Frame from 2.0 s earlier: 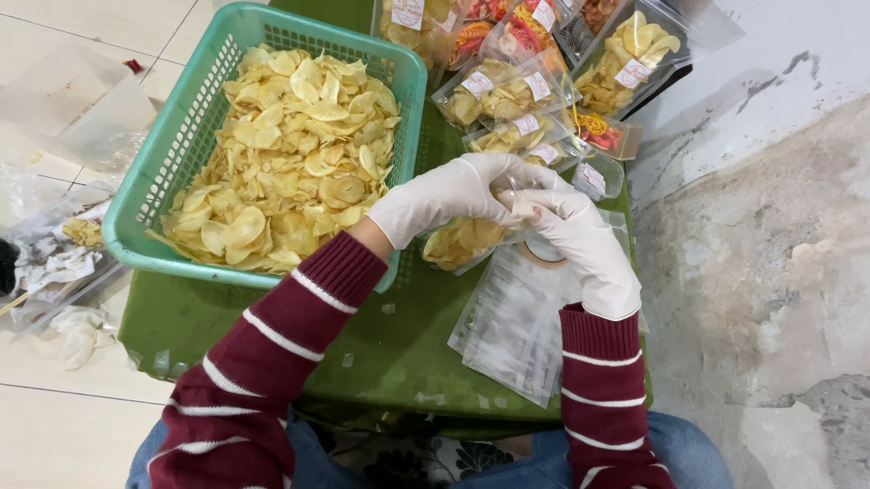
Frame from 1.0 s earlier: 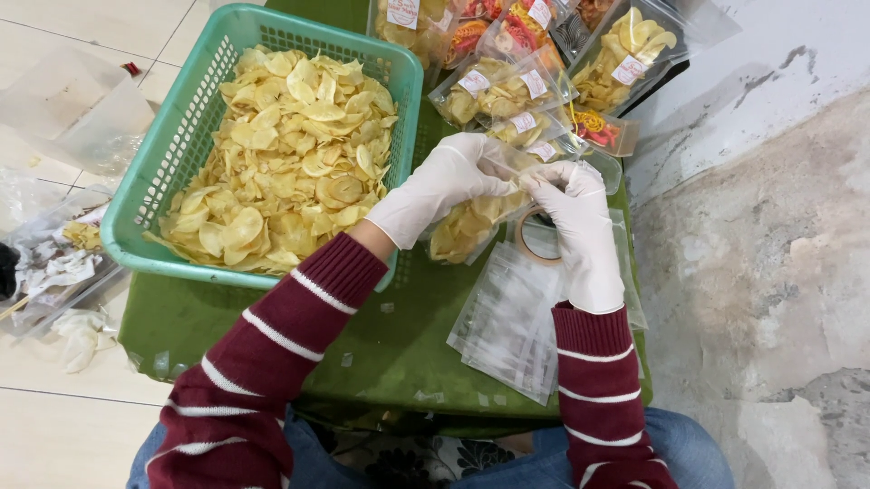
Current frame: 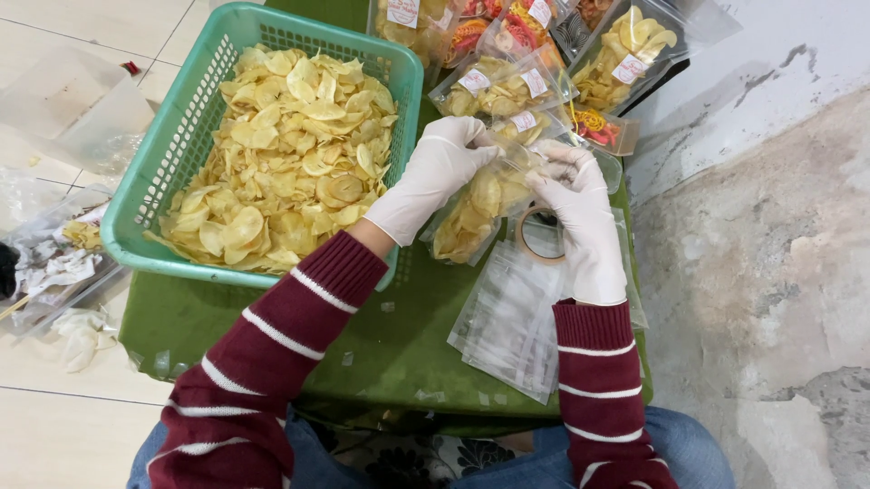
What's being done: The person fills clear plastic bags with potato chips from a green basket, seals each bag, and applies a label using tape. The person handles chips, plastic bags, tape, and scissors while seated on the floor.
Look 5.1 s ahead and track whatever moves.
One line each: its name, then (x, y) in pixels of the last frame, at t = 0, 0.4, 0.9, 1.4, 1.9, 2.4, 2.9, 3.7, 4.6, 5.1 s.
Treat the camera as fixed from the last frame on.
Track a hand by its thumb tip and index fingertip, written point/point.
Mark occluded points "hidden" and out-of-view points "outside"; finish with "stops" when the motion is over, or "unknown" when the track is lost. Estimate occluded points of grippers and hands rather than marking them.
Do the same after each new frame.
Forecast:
left hand: (496, 149)/(486, 146) (493, 151)/(485, 151) (493, 151)/(487, 151) (501, 159)/(497, 154) (507, 169)/(502, 162) (508, 157)/(497, 151) (502, 160)/(495, 156) (485, 147)/(478, 145) (513, 178)/(500, 171) (510, 177)/(508, 165)
right hand: (526, 170)/(546, 151) (527, 176)/(536, 174) (524, 168)/(530, 167) (521, 172)/(528, 167) (503, 170)/(509, 168) (512, 163)/(522, 155) (505, 164)/(517, 161) (524, 170)/(535, 175) (515, 166)/(514, 162) (513, 165)/(510, 162)

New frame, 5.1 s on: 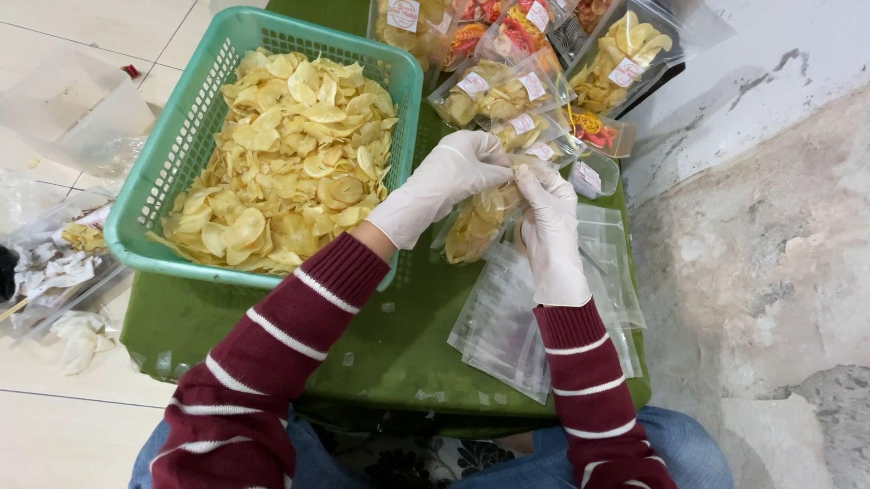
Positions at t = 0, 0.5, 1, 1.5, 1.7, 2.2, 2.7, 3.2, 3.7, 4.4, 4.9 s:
clear zip bag of potato chips: (485, 209) (485, 209) (485, 210) (484, 204) (486, 202) (487, 201) (488, 202) (482, 193) (476, 202) (472, 223) (477, 233)
left hand: (509, 178)/(508, 167) (506, 177)/(512, 163) (506, 176)/(511, 163) (503, 163)/(499, 153) (489, 149)/(478, 146) (503, 163)/(488, 159) (522, 188)/(508, 162) (495, 164)/(480, 154) (497, 173)/(480, 158) (497, 173)/(481, 170) (474, 158)/(474, 160)
right hand: (512, 166)/(510, 163) (512, 163)/(510, 167) (514, 162)/(517, 171) (527, 159)/(529, 171) (525, 160)/(531, 174) (520, 165)/(524, 176) (520, 165)/(527, 172) (500, 179)/(508, 183) (496, 201)/(502, 192) (514, 182)/(520, 179) (507, 184)/(513, 172)

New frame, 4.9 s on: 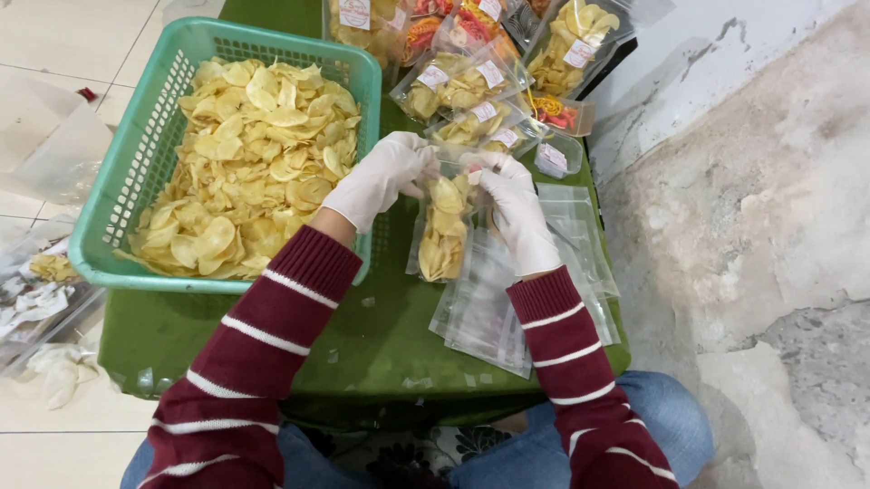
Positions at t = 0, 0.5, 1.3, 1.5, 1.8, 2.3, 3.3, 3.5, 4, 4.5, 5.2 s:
clear zip bag of potato chips: (444, 221) (435, 226) (435, 233) (432, 233) (431, 235) (433, 238) (433, 220) (433, 220) (433, 220) (440, 227) (438, 212)
small white printed label: hidden hidden hidden hidden (554, 139) (567, 135) (468, 194) (479, 204) (462, 226) (474, 200) (447, 223)
left hand: (433, 148)/(435, 150) (381, 187)/(407, 190) (406, 194)/(425, 174) (412, 194)/(426, 170) (423, 191)/(427, 165) (444, 173)/(431, 152) (472, 208)/(467, 218) (445, 221)/(444, 223) (445, 236)/(448, 228) (451, 285)/(436, 225) (458, 265)/(439, 202)
right hand: (466, 170)/(471, 158) (535, 125)/(543, 111) (537, 149)/(541, 144) (543, 146)/(545, 147) (564, 131)/(561, 135) (580, 122)/(580, 126) (498, 218)/(489, 208) (485, 220)/(486, 190) (470, 243)/(466, 240) (484, 208)/(491, 213) (463, 235)/(465, 241)

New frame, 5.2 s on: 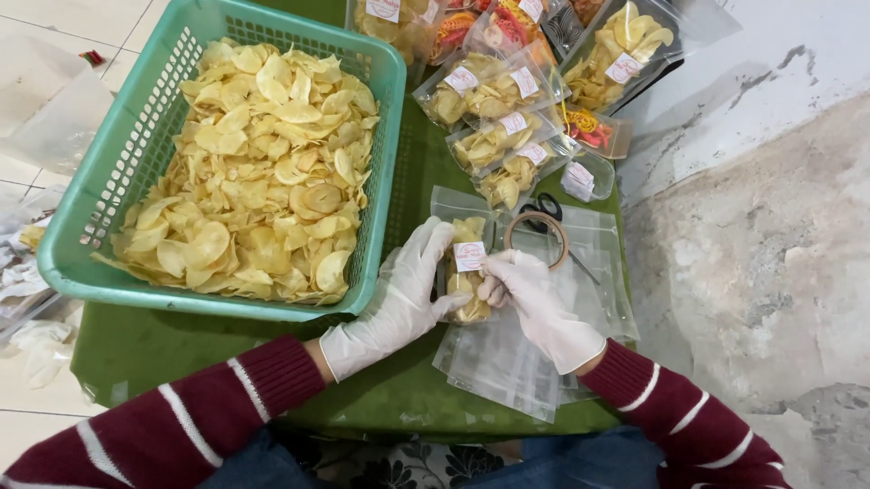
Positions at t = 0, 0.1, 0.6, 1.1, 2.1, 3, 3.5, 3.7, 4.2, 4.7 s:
thin roll of tape: (537, 242) (537, 242) (537, 242) (537, 242) (540, 241) (523, 264) (514, 292) (510, 297) (501, 270) (502, 273)
left hand: (476, 301)/(462, 229) (469, 299)/(465, 236) (457, 302)/(474, 259) (462, 303)/(477, 250) (475, 270)/(472, 204) (490, 280)/(497, 215) (499, 278)/(496, 279) (474, 268)/(465, 279) (461, 254)/(475, 246) (465, 259)/(466, 259)
right hand: (483, 263)/(483, 269) (486, 265)/(484, 270) (481, 267)/(485, 274) (507, 235)/(506, 246) (561, 264)/(555, 252) (545, 304)/(544, 284) (560, 313)/(536, 300) (567, 311)/(535, 281) (561, 298)/(538, 246) (560, 302)/(535, 298)

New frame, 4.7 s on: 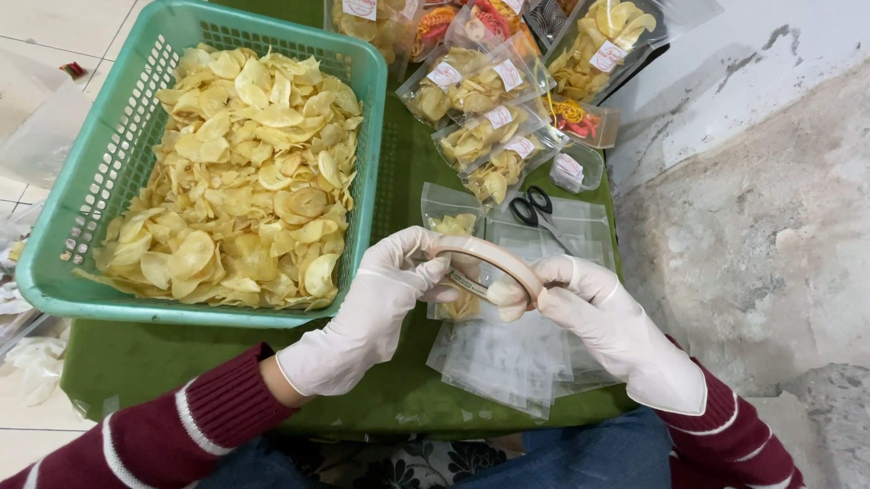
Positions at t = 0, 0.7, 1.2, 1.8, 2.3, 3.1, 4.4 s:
thin roll of tape: (485, 272) (516, 292) (517, 304) (521, 265) (474, 258) (472, 257) (489, 274)
left hand: (448, 260)/(449, 259) (481, 306)/(477, 292) (504, 349)/(501, 317) (497, 307)/(486, 296) (497, 323)/(479, 296) (439, 223)/(476, 255) (498, 304)/(502, 244)
right hand: (542, 299)/(519, 296) (544, 303)/(535, 319) (540, 282)/(521, 266) (559, 259)/(538, 219) (478, 308)/(485, 252) (527, 276)/(536, 201) (523, 285)/(521, 221)

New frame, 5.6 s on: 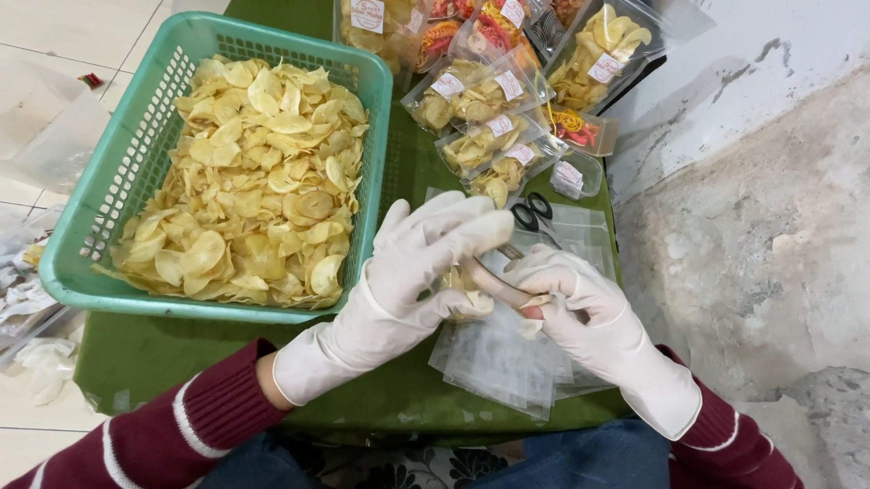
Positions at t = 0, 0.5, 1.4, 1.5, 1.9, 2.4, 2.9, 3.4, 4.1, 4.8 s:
left hand: (485, 300)/(503, 225) (462, 265)/(477, 269) (442, 239)/(458, 247) (445, 240)/(458, 249) (457, 251)/(471, 254) (506, 286)/(506, 271) (438, 255)/(456, 253) (467, 250)/(471, 196) (447, 248)/(460, 259) (443, 238)/(458, 250)
right hand: (539, 304)/(521, 301) (567, 290)/(529, 245) (535, 299)/(519, 286) (539, 301)/(526, 292) (539, 301)/(535, 301) (517, 304)/(519, 293) (530, 309)/(508, 256) (514, 296)/(502, 291) (544, 285)/(531, 231) (532, 303)/(522, 224)

